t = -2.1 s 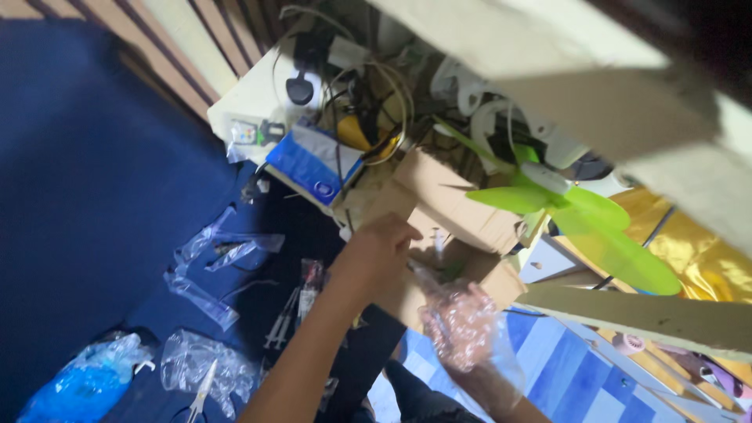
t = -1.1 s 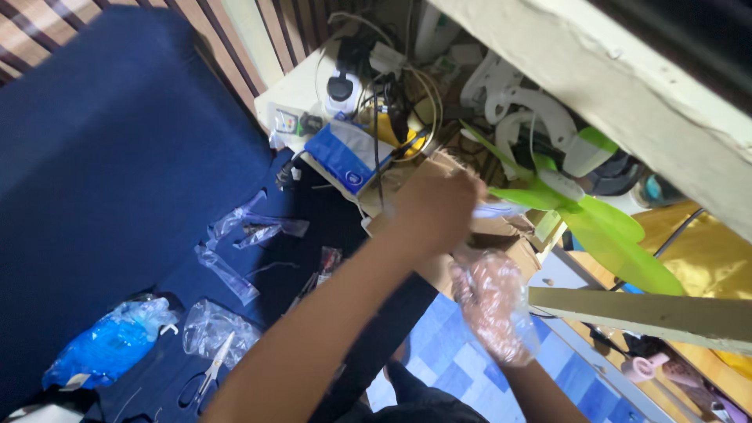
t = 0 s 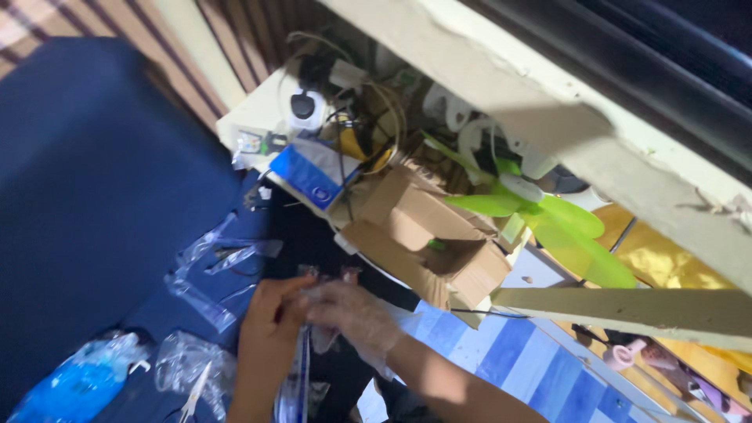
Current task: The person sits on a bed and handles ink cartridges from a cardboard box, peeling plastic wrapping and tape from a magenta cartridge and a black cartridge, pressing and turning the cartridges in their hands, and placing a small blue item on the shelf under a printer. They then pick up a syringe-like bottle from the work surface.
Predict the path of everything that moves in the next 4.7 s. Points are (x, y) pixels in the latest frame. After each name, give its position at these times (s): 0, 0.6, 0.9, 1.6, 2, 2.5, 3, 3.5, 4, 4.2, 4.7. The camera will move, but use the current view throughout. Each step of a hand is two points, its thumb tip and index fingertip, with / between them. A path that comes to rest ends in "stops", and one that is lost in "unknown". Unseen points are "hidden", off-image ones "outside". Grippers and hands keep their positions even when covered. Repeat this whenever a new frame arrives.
magenta-topped ink cartridge: hidden hidden hidden hidden hidden hidden hidden outside outside outside (234, 217)
long clear plastic sleeve: (296, 364) (301, 355) (289, 360) (264, 404) (264, 374) (282, 342) (236, 360) hidden hidden hidden hidden
left hand: (304, 301)/(305, 284) (300, 297)/(301, 292) (292, 291)/(292, 285) (247, 309)/(255, 311) (217, 316)/(211, 316) (245, 284)/(249, 288) (213, 286)/(213, 282) (280, 253)/(258, 238) outside outside (215, 207)/(235, 191)
right hand: (310, 313)/(300, 305) (331, 277)/(333, 279) (304, 293)/(316, 295) (267, 382)/(267, 382) outside (251, 318)/(244, 301) (319, 261)/(318, 264) (339, 284)/(323, 285) (372, 303)/(352, 288) (388, 329)/(370, 310) (520, 273)/(508, 266)

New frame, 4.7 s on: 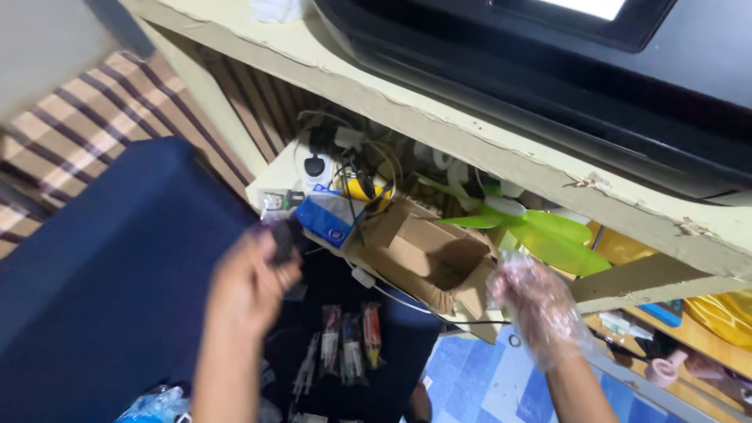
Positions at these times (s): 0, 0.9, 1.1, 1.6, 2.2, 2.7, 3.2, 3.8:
magenta-topped ink cartridge: (280, 242) (266, 352) (262, 353) (249, 357) (221, 365) (197, 418) outside outside
black cartridge clip holder: (294, 200) hidden hidden hidden (284, 329) outside outside outside
small clear zip bag: (278, 203) (278, 203) (284, 208) (273, 171) (287, 278) (275, 376) (269, 403) outside
left hand: (265, 237)/(277, 227) (259, 368)/(266, 351) (244, 380)/(252, 367) (230, 392)/(241, 379) (209, 366)/(224, 328) (174, 402)/(216, 383) outside outside
right hand: (510, 270)/(500, 268) (280, 190)/(279, 180) (294, 220)/(293, 200) (269, 181)/(269, 175) (308, 283)/(266, 241) (279, 397)/(254, 328) outside/(247, 352) outside/(250, 336)

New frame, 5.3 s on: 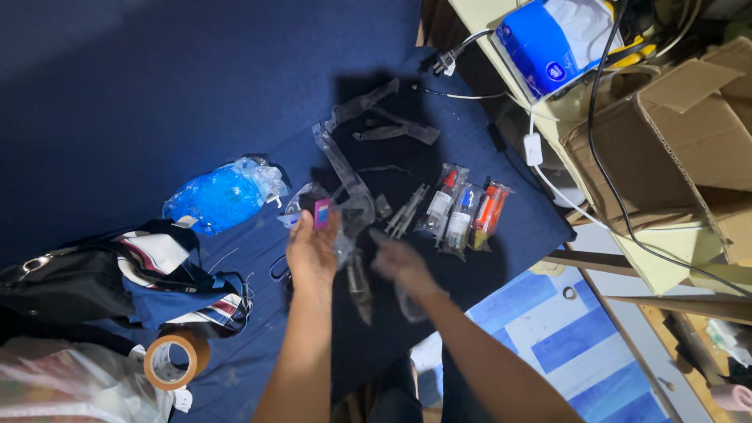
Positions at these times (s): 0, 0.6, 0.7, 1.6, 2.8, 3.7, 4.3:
magenta-topped ink cartridge: (318, 213) (317, 199) (328, 198) (320, 226) (440, 195) (365, 210) (354, 181)
black cartridge clip holder: hidden hidden hidden (369, 239) (427, 272) (380, 247) (374, 232)
small clear zip bag: (355, 226) (343, 235) (347, 235) (383, 322) outside (352, 277) (352, 260)
left hand: (305, 215)/(311, 210) (329, 204)/(306, 197) (325, 203)/(304, 198) (302, 235)/(296, 222) (426, 201)/(405, 175) (347, 211)/(352, 194) (337, 174)/(341, 166)
right hand: (377, 258)/(371, 234) (413, 238)/(410, 226) (416, 242)/(410, 231) (414, 255)/(402, 233) (436, 272)/(419, 260) (394, 231)/(387, 218) (379, 238)/(372, 209)

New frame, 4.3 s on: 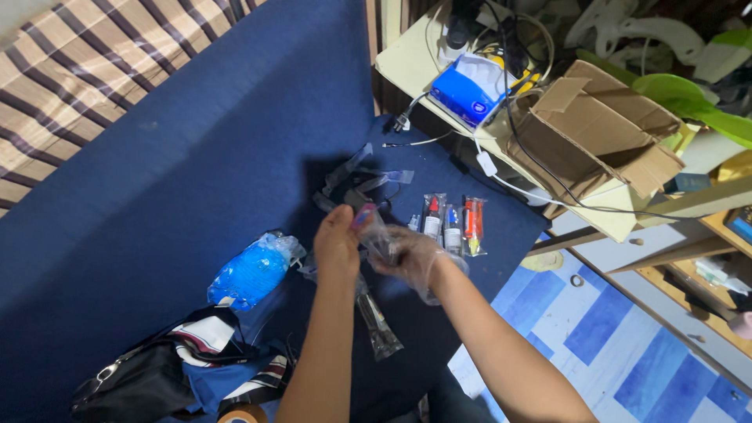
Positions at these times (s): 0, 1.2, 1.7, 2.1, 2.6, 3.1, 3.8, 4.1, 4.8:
magenta-topped ink cartridge: (361, 213) (346, 201) (343, 224) (342, 225) (314, 219) (328, 222) (443, 263) (454, 285) (470, 279)
black cartridge clip holder: (388, 248) (394, 223) (377, 238) (376, 244) (386, 268) (411, 222) (411, 222) (411, 222) hidden
small clear zip bag: (381, 240) (383, 219) (368, 235) (365, 238) (341, 228) stops
left hand: (347, 210)/(347, 206) (328, 202)/(339, 194) (327, 223)/(332, 219) (323, 223)/(331, 221) (301, 216)/(303, 216) (329, 219)/(317, 221) (452, 280)/(427, 247) (444, 292)/(426, 268) (409, 235)/(414, 216)
right hand: (393, 249)/(380, 230) (419, 230)/(424, 226) (391, 242)/(389, 238) (384, 253)/(387, 251) (392, 272)/(394, 273) (412, 259)/(410, 256) (466, 276)/(452, 253) (471, 286)/(458, 272) (483, 277)/(470, 267)

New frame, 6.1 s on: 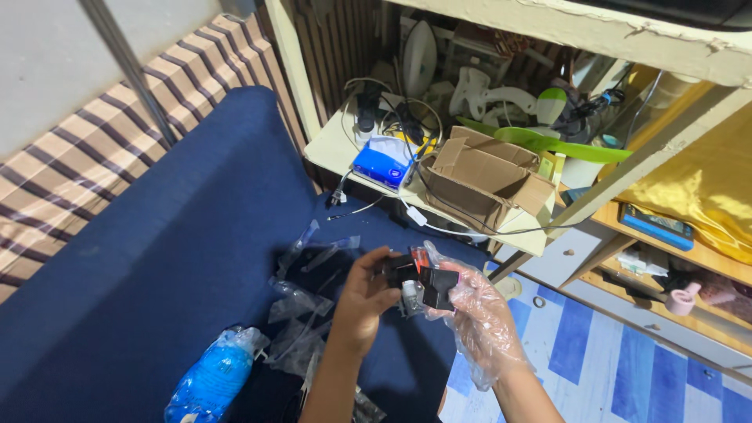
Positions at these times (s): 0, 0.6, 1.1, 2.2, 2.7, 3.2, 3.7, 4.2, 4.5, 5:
magenta-topped ink cartridge: (441, 288) (439, 287) (432, 278) (450, 289) (449, 285) (445, 288) (430, 285) (434, 270) (461, 278) (502, 261)
black cartridge clip holder: (398, 269) (393, 265) (393, 270) (425, 289) (427, 283) (436, 285) (424, 277) (430, 265) (458, 273) (498, 258)
left hand: (399, 296)/(387, 251) (392, 289)/(386, 260) (397, 306)/(381, 256) (428, 322)/(419, 266) (425, 309)/(417, 260) (423, 285)/(421, 266) (422, 243)/(399, 272) (431, 338)/(435, 335) (410, 345)/(418, 342) (407, 353)/(406, 337)
right hand: (455, 292)/(442, 267) (456, 293)/(444, 262) (439, 306)/(451, 266) (459, 318)/(470, 273) (460, 311)/(466, 268) (468, 284)/(459, 269) (449, 270)/(435, 269) (464, 269)/(426, 260) (481, 279)/(442, 255) (519, 252)/(480, 239)

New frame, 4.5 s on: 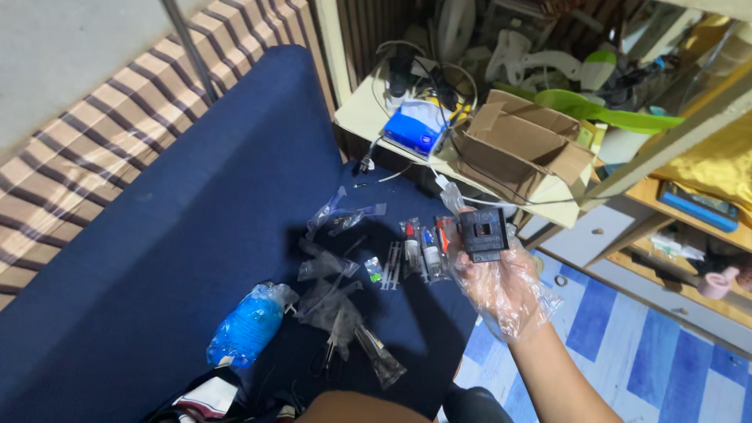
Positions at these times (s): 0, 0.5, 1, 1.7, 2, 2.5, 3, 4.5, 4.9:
magenta-topped ink cartridge: (484, 236) (528, 220) (484, 226) (476, 238) (481, 240) (517, 253) (521, 254) (447, 250) (465, 245)
black cartridge clip holder: (481, 233) (525, 218) (478, 224) (452, 234) (458, 238) (490, 252) (491, 240) (469, 247) (486, 246)
left hand: (432, 294)/(439, 293) (428, 302)/(427, 289) (451, 243)/(436, 215) (445, 264)/(444, 209) (458, 269)/(451, 210) (483, 286)/(486, 223) (486, 273)/(486, 209) (429, 229)/(471, 219) (455, 230)/(458, 229)
right hand: (505, 237)/(466, 213) (548, 211)/(507, 198) (520, 227)/(489, 199) (485, 264)/(496, 224) (493, 270)/(502, 228) (523, 281)/(537, 238) (507, 284)/(530, 243) (509, 229)/(469, 224) (500, 231)/(462, 223)

